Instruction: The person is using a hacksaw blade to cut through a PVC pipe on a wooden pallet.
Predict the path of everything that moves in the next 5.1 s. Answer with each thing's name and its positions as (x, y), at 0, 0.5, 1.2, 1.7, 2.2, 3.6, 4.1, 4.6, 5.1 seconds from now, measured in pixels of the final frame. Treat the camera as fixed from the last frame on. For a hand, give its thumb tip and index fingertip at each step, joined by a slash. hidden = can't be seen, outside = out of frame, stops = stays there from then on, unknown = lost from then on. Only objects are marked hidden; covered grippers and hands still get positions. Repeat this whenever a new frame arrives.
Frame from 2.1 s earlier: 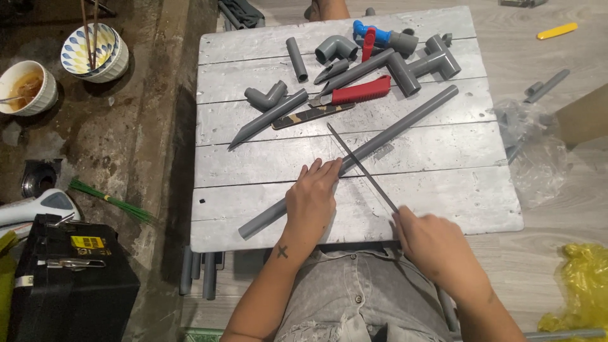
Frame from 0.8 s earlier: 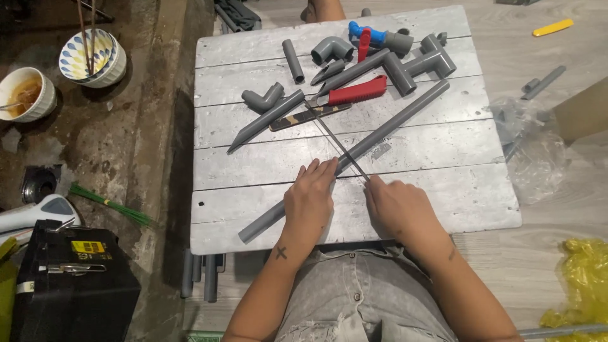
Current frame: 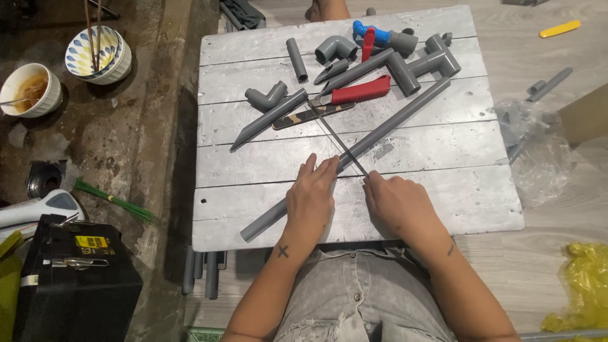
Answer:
hacksaw blade: (342, 143) (355, 161) (372, 178) (358, 165) (336, 137) (338, 143) (367, 178) (366, 179) (338, 145)
right hand: (370, 187)/(379, 196) (383, 205)/(392, 214) (403, 223)/(415, 228) (387, 209)/(397, 216) (368, 183)/(376, 190) (367, 184)/(375, 191) (393, 226)/(403, 231) (397, 228)/(405, 233) (366, 184)/(374, 192)

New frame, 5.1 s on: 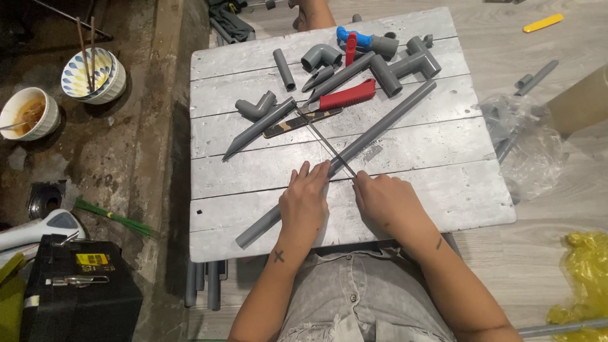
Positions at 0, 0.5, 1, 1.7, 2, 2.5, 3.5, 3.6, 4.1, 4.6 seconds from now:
hacksaw blade: (331, 148) (345, 167) (364, 188) (365, 186) (331, 149) (368, 191) (334, 147) (350, 167) (331, 144) (339, 156)
right hand: (359, 186)/(368, 193) (372, 205)/(383, 211) (397, 233)/(406, 240) (393, 229)/(408, 234) (364, 189)/(373, 195) (401, 237)/(410, 245) (367, 196)/(374, 199) (380, 215)/(388, 219) (364, 189)/(372, 192) (370, 199)/(377, 202)

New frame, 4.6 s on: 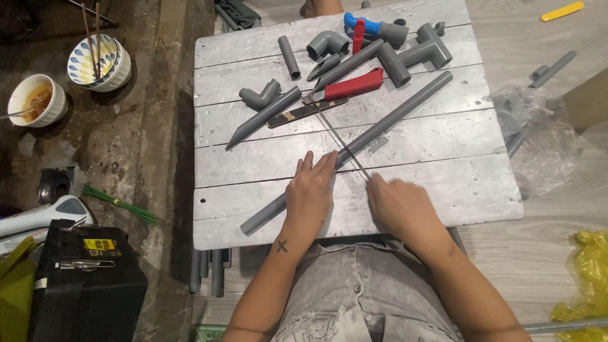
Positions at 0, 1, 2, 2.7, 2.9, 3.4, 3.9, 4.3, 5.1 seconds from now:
long gray PVC pipe: (347, 152) (347, 152) (345, 153) (338, 152) (330, 140) (361, 117) (359, 93) (348, 100) (352, 103)
hacksaw blade: (345, 146) (376, 183) (345, 149) (427, 186) (409, 198) (389, 164) stops
left hand: (329, 173)/(336, 150) (328, 176)/(334, 153) (329, 173)/(335, 151) (320, 177)/(326, 150) (305, 172)/(314, 144) (313, 131)/(335, 113) (319, 106)/(332, 91) (318, 111)/(333, 97) (323, 116)/(335, 101)
right hand: (375, 191)/(383, 195) (403, 228)/(415, 236) (377, 192)/(385, 197) (468, 231)/(469, 237) (457, 236)/(456, 231) (395, 162)/(391, 145) (348, 105)/(352, 84) (348, 97)/(347, 91) (351, 93)/(353, 95)

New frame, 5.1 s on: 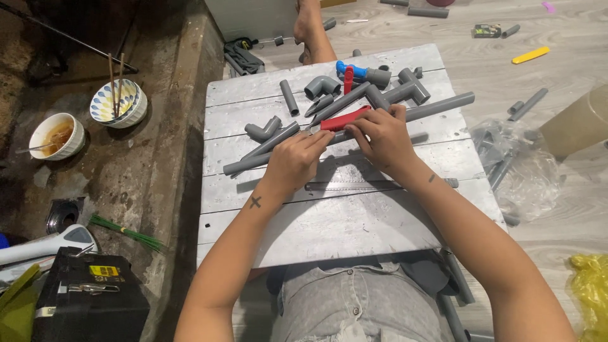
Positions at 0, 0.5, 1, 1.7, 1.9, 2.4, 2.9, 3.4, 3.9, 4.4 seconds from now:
long gray PVC pipe: (348, 134) (347, 135) (343, 125) (338, 135) (314, 139) (340, 184) stops
hacksaw blade: (380, 185) (380, 185) (380, 185) (379, 196) (383, 201) (381, 199) (368, 197) (371, 199) (371, 195) (356, 185)
left hand: (323, 145)/(333, 132) (325, 146)/(334, 133) (319, 142)/(324, 127) (309, 153)/(315, 134) (297, 158)/(302, 139) (332, 201)/(334, 180) stops
right hand: (347, 126)/(349, 127) (348, 121)/(351, 127) (346, 166)/(354, 171) (437, 216)/(420, 195) (448, 234)/(434, 219) (425, 254)/(419, 235) (406, 249)/(411, 244) (413, 256)/(420, 252) (417, 243)/(424, 242) (394, 237)/(399, 234)

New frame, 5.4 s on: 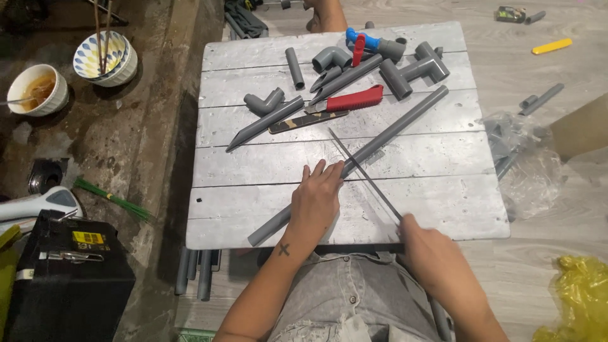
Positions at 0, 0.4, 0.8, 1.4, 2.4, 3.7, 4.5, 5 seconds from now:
long gray PVC pipe: (349, 165) (354, 167) (347, 169) (349, 168) (350, 173) (353, 171) (354, 175) (359, 176)
hacksaw blade: (370, 179) (345, 151) (374, 184) (381, 189) (347, 152) (343, 148) (370, 178) (384, 201)
right hand: (403, 239)/(410, 237) (377, 199)/(383, 197) (405, 238)/(415, 238) (418, 251)/(425, 248) (384, 207)/(384, 201) (377, 198)/(385, 197) (399, 246)/(406, 234) (417, 263)/(423, 259)

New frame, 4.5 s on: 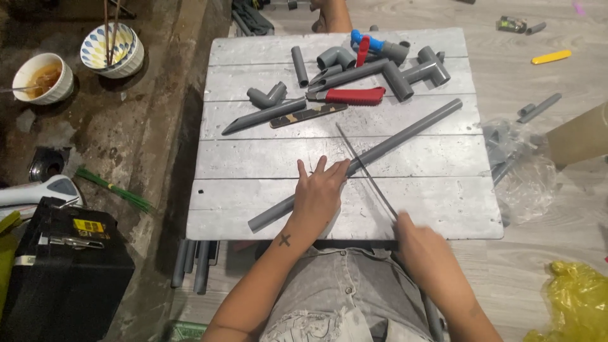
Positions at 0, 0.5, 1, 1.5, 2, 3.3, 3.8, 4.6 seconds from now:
long gray PVC pipe: (355, 164) (360, 165) (378, 163) (378, 163) (363, 166) (371, 181) (376, 179) (376, 179)
hacksaw blade: (371, 176) (384, 200) (387, 191) (388, 150) (385, 174) (370, 150) (378, 164) (369, 146)
white wooden plank table: (341, 134) (341, 134) (348, 131) (338, 116) (333, 114) stops
left hand: (342, 179)/(347, 159) (345, 187)/(347, 163) (374, 234)/(377, 213) (371, 188)/(372, 183) (351, 157)/(349, 140) (359, 161)/(355, 151) stops
right hand: (397, 243)/(405, 232) (415, 261)/(421, 257) (415, 247)/(423, 245) (415, 197)/(416, 204) (411, 221)/(414, 231) (395, 201)/(395, 200) (402, 218)/(402, 218) (394, 200)/(392, 200)

